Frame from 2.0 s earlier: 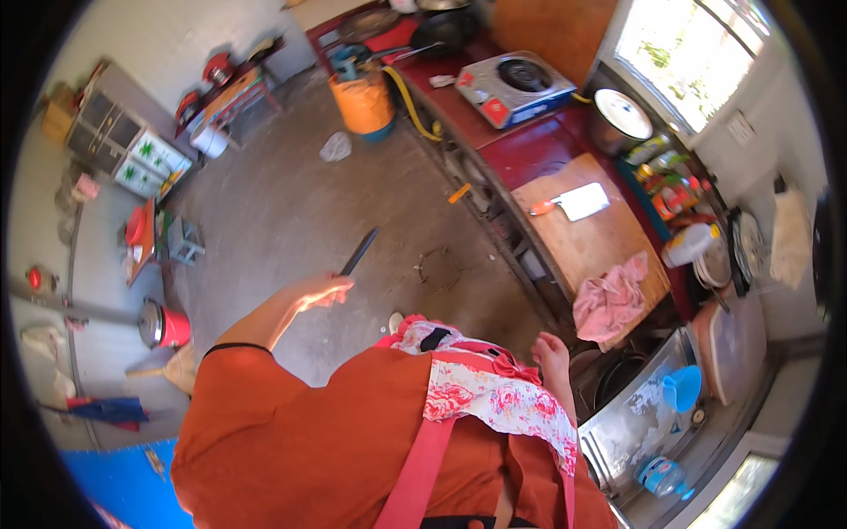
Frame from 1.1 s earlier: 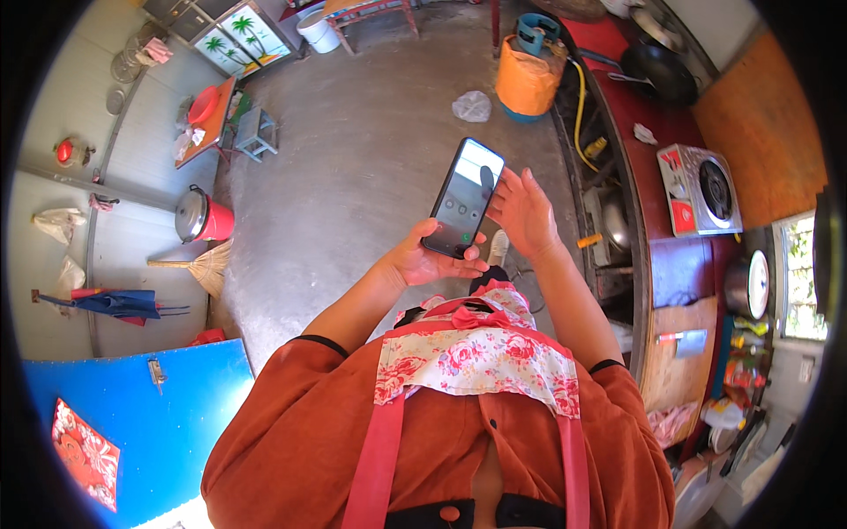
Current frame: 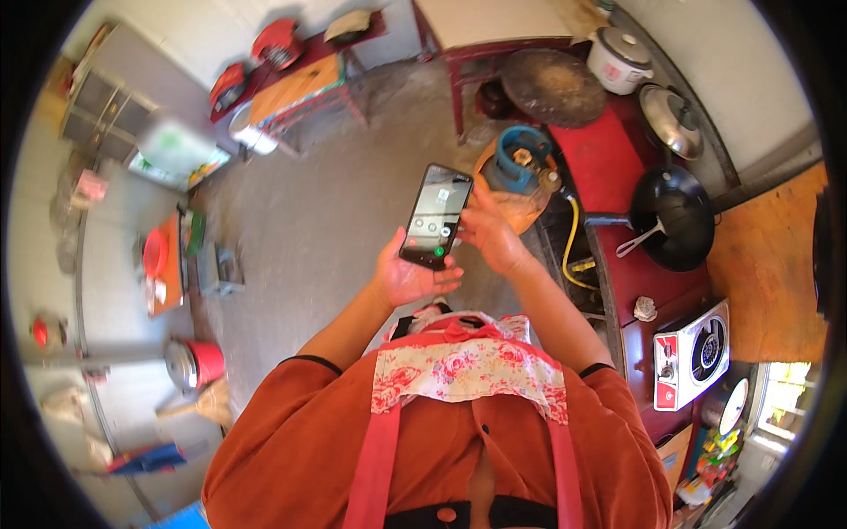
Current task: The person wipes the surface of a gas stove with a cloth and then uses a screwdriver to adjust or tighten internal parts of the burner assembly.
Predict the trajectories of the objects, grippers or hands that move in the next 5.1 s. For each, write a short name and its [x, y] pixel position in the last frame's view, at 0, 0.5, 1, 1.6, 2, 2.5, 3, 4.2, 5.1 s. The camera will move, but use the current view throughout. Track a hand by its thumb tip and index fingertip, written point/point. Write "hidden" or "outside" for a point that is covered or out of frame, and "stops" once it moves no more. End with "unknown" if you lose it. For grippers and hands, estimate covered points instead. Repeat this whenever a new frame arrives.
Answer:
black smartphone: [435, 217] [494, 121] [513, 66] [500, 36] [495, 30] stops
left hand: [399, 222]/[450, 234] [461, 130]/[495, 150] [495, 74]/[519, 90] [486, 44]/[503, 56] [491, 60]/[500, 67] [457, 77]/[467, 85] [434, 85]/[441, 90] [492, 60]/[486, 40] [501, 76]/[502, 58]
right hand: [464, 210]/[460, 180] [516, 123]/[513, 115] [544, 75]/[534, 77] [520, 47]/[515, 52] [517, 35]/[518, 44] [504, 61]/[507, 65] [502, 57]/[505, 61] [501, 275]/[505, 278] [508, 274]/[514, 277]

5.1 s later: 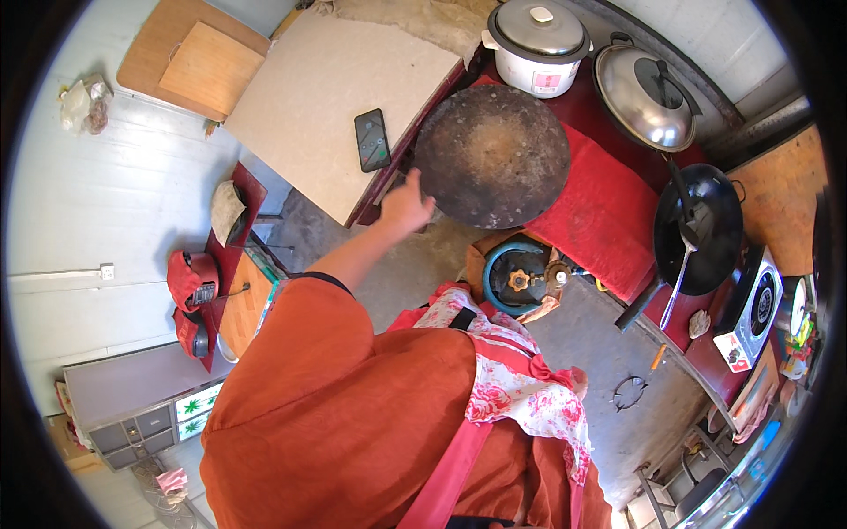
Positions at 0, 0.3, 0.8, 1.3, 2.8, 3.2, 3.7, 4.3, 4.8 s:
small grey cloth: [699, 324] [699, 324] [699, 324] [699, 324] [694, 317] [715, 275] [686, 288] [715, 290] [706, 307]
left hand: [429, 204]/[409, 172] [463, 283]/[462, 253] [455, 284]/[451, 274] [493, 329]/[489, 316] [584, 298]/[577, 285] [544, 347]/[536, 338] [524, 373]/[516, 364] [510, 336]/[503, 322] [533, 347]/[524, 334]
right hand: [567, 371]/[572, 367] [554, 384]/[559, 380] [541, 408]/[546, 406] [571, 432]/[575, 429] [672, 324]/[679, 308] [699, 283]/[703, 268] [674, 291]/[677, 276] [697, 300]/[702, 287] [688, 316]/[694, 305]

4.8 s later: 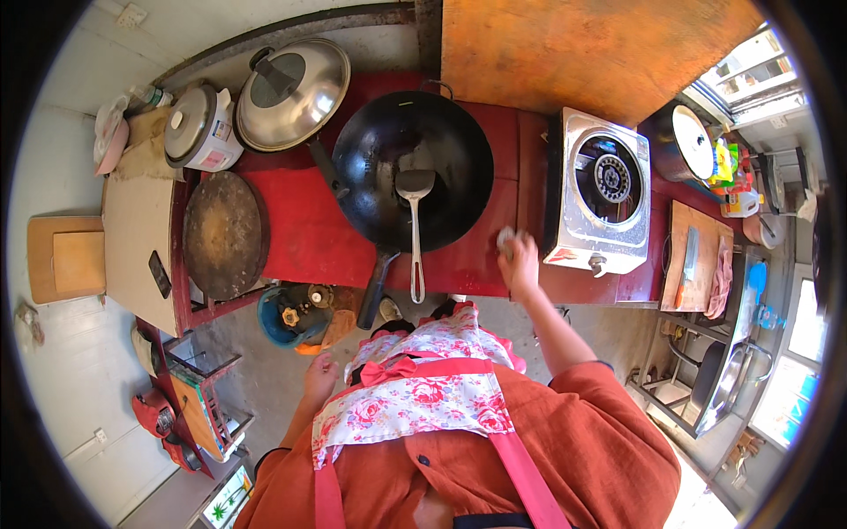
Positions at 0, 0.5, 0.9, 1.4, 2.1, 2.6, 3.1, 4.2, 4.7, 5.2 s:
small grey cloth: [508, 239] [518, 158] [509, 274] [532, 143] [521, 251] [521, 263] [536, 276] [598, 323] [608, 351] [613, 285]
left hand: [334, 363]/[328, 353] [340, 379]/[333, 370] [334, 352]/[328, 343] [320, 392]/[314, 382] [308, 370]/[303, 360] [302, 358]/[296, 348] [306, 362]/[300, 352] [282, 364]/[278, 353] [336, 333]/[333, 321] [402, 334]/[397, 320]
right hand: [506, 255]/[509, 238] [516, 171]/[513, 159] [506, 283]/[508, 264] [524, 155]/[532, 147] [512, 259]/[518, 253] [524, 278]/[520, 261] [537, 288]/[533, 272] [593, 324]/[595, 323] [602, 348]/[600, 344] [604, 292]/[606, 283]

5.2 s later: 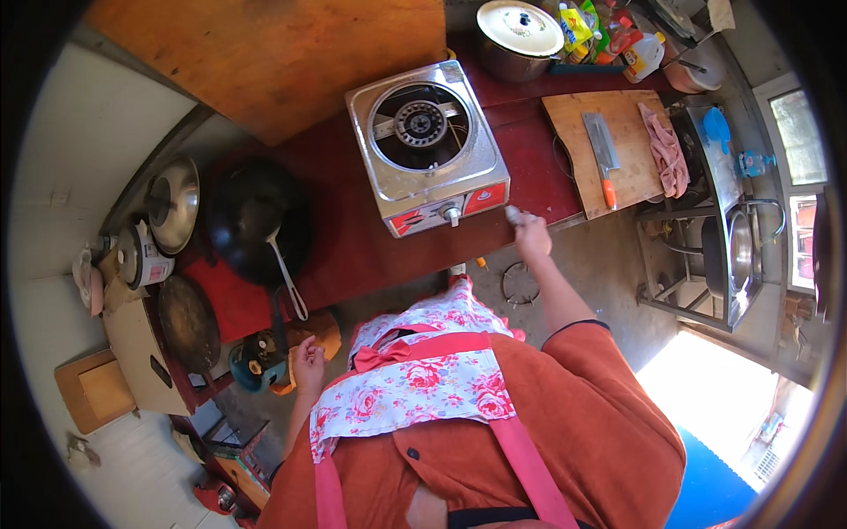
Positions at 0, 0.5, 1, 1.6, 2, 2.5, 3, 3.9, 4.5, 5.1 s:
small grey cloth: [513, 216] [528, 175] [456, 167] [393, 211] [375, 240] [417, 166] [490, 156] [489, 154] [485, 134] [475, 103]
left hand: [319, 348]/[313, 337] [360, 283]/[355, 271] [450, 192]/[444, 177] [391, 239]/[383, 230] [325, 323]/[329, 321] [328, 350]/[327, 345] [404, 207]/[372, 193] [440, 193]/[427, 160] [441, 193]/[425, 178] [442, 193]/[428, 174]
right hand: [516, 227]/[515, 216] [546, 167]/[526, 161] [473, 165]/[458, 156] [403, 212]/[393, 205] [386, 232]/[378, 224] [423, 176]/[425, 161] [491, 175]/[482, 161] [498, 168]/[488, 157] [485, 144]/[489, 136] [476, 108]/[477, 103]

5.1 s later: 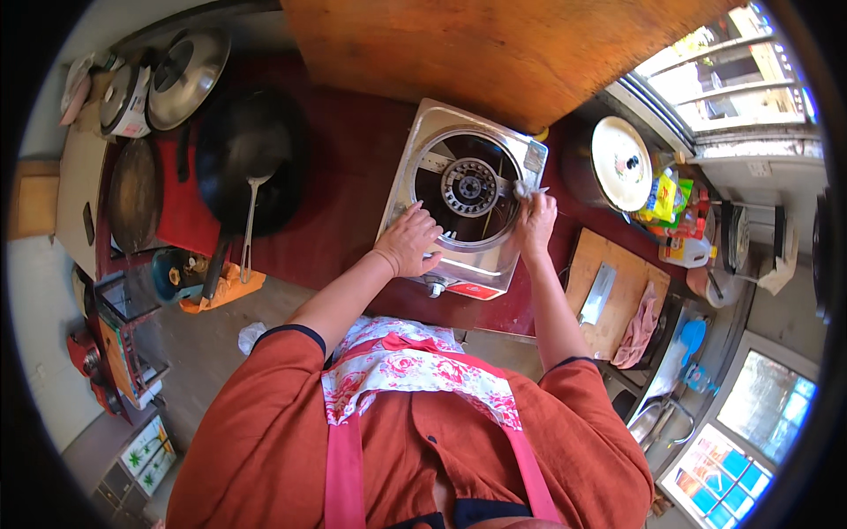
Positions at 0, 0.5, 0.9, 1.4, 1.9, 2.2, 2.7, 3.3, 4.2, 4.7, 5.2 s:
small grey cloth: [527, 193] [416, 117] [513, 127] [402, 183] [397, 178] [411, 126] [508, 124] [514, 205] [513, 210] [520, 197] [518, 197]
right hand: [523, 199]/[528, 195] [412, 122]/[417, 112] [507, 131]/[515, 123] [401, 197]/[396, 189] [387, 190]/[389, 177] [409, 133]/[413, 122] [508, 121]/[510, 126] [524, 206]/[521, 204] [514, 220]/[519, 221] [521, 209]/[524, 208] [520, 208]/[524, 208]

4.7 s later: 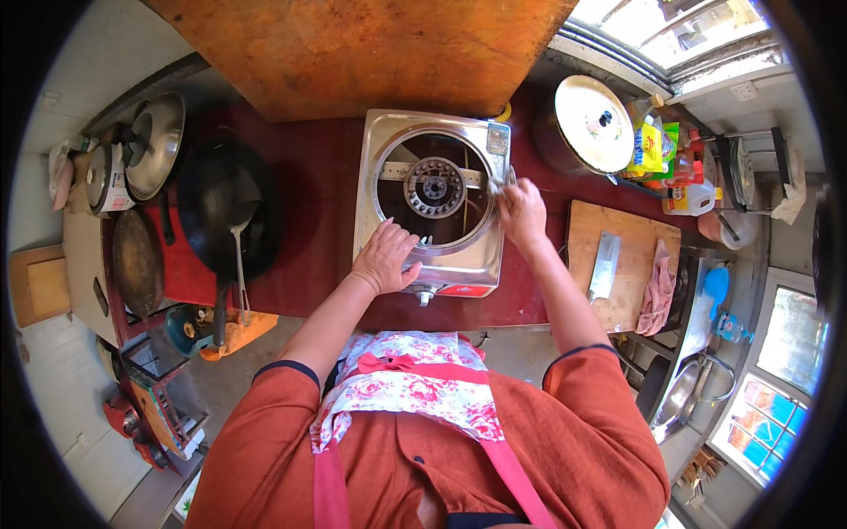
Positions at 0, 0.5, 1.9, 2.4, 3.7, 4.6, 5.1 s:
small grey cloth: [503, 184] [501, 184] [457, 261] [528, 301] stops
left hand: [416, 264]/[415, 237] [415, 264]/[415, 237] [417, 257]/[418, 231] [418, 248]/[419, 226] [400, 286]/[421, 261] [523, 325]/[543, 299] [598, 347]/[616, 321]
right hand: [500, 197]/[503, 196] [499, 196]/[504, 195] [454, 280]/[451, 271] [526, 324]/[548, 313] [534, 437]/[536, 435] [652, 384]/[653, 388] [660, 390]/[658, 386]

